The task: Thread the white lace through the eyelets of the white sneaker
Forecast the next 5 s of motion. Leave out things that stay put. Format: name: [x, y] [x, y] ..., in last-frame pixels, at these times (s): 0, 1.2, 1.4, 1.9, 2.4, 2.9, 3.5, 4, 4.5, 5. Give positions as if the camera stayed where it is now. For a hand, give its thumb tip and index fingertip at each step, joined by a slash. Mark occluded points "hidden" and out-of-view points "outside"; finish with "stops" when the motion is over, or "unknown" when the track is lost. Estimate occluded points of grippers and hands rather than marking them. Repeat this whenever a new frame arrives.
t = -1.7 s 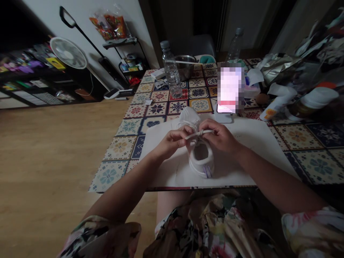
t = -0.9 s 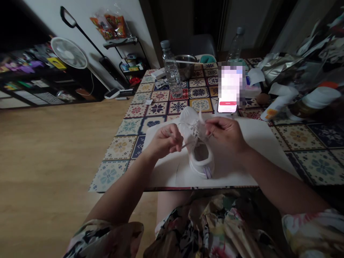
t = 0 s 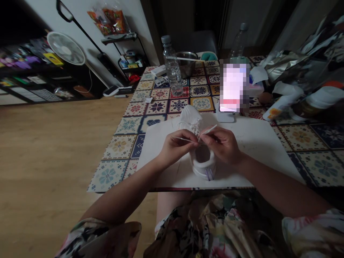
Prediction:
white shoelace: [198, 138] [196, 133] [199, 130] [197, 135] stops
left hand: [201, 145]/[195, 145] [193, 132]/[185, 135] [173, 113]/[168, 122] [184, 135]/[179, 135] [187, 134]/[184, 142] [177, 143]/[177, 146] [195, 139]/[193, 139] [198, 137]/[193, 135] stops
right hand: [201, 137]/[201, 143] [202, 137]/[201, 138] [225, 111]/[221, 117] [217, 133]/[219, 133] [213, 120]/[217, 143] [215, 144]/[217, 144] [198, 133]/[196, 133] [195, 137]/[198, 135] [196, 138]/[195, 135] [196, 138]/[198, 136]

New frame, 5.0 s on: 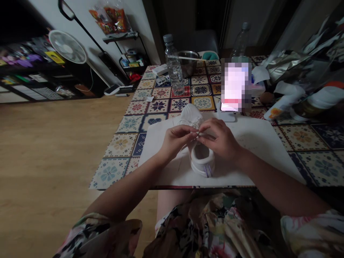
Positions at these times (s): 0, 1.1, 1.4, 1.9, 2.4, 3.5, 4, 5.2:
white shoelace: [197, 133] [197, 133] [199, 140] [196, 140] [194, 131] [199, 122] [196, 126] [196, 137]
left hand: [199, 136]/[196, 133] [192, 133]/[188, 133] [199, 148]/[197, 140] [198, 145]/[194, 146] [160, 126]/[163, 132] [202, 124]/[200, 127] [198, 120]/[196, 124] [186, 141]/[185, 151]
right hand: [197, 136]/[199, 135] [199, 139]/[204, 142] [254, 122]/[234, 136] [201, 143]/[204, 143] [239, 109]/[236, 122] [201, 120]/[203, 124] [198, 128]/[197, 126] [210, 138]/[215, 148]

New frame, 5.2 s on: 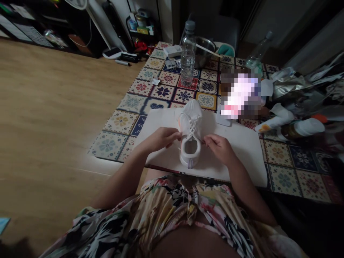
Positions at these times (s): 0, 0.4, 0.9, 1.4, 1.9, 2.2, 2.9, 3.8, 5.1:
left hand: [183, 135]/[179, 143] [176, 141]/[174, 143] [188, 131]/[188, 134] [193, 130]/[191, 134] [193, 129]/[191, 133] [192, 130]/[191, 132] [193, 134]/[192, 136] [195, 132]/[192, 133] [194, 128]/[191, 124]
right hand: [204, 138]/[206, 147] [206, 145]/[207, 148] [202, 129]/[200, 130] [234, 149]/[238, 158] [222, 144]/[218, 143] [200, 145]/[200, 146] [195, 131]/[195, 130] [194, 131]/[195, 128] [194, 144]/[194, 148]

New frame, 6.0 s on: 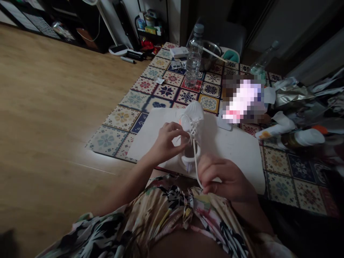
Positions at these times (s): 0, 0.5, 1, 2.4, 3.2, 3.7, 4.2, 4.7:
white shoelace: [193, 140] [193, 137] [194, 134] [196, 137] [195, 135] [197, 133] [192, 138] [193, 137]
left hand: [191, 144]/[189, 139] [193, 144]/[190, 143] [157, 125]/[158, 134] [201, 152]/[192, 156] [200, 149]/[195, 147] [167, 112]/[167, 119] [149, 110]/[143, 119] [184, 141]/[181, 141]
right hand: [199, 188]/[202, 189] [195, 142]/[189, 142] [244, 148]/[238, 153] [198, 149]/[197, 148] [198, 148]/[196, 148] [229, 136]/[227, 138] [242, 143]/[236, 149] [205, 146]/[204, 148]

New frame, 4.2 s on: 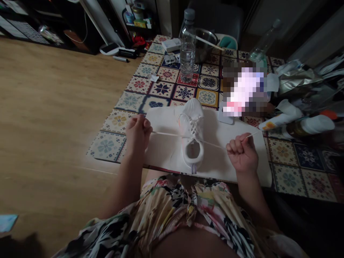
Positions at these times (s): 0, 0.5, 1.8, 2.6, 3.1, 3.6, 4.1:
white shoelace: [193, 136] [194, 135] [196, 129] [195, 129] [195, 128] [197, 133] [196, 135]
left hand: [146, 111]/[141, 121] [185, 141]/[182, 140] [200, 135]/[196, 131] [196, 135]/[195, 133] [197, 135]/[195, 135] [195, 128]/[191, 121] [189, 132]/[188, 130]
right hand: [246, 138]/[240, 144] [207, 144]/[206, 145] [196, 137]/[197, 134] [197, 136]/[197, 138] [197, 137]/[193, 138] [199, 149]/[199, 153] [206, 142]/[201, 135]

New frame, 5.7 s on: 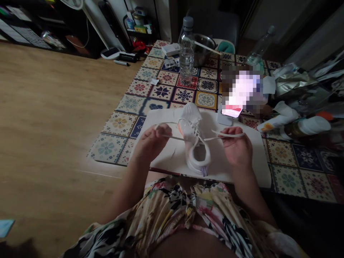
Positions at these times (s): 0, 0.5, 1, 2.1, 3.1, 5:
white shoelace: [197, 136] [199, 136] [203, 143] [197, 135] [195, 138] [198, 139]
left hand: [158, 131]/[160, 139] [196, 152]/[196, 135] [207, 153]/[201, 152] [165, 122]/[161, 124] [182, 145]/[179, 147] [195, 144]/[191, 143]
right hand: [238, 128]/[232, 135] [211, 141]/[209, 143] [211, 141]/[211, 152] [244, 127]/[237, 135] [211, 148]/[209, 148] [202, 155]/[203, 148]

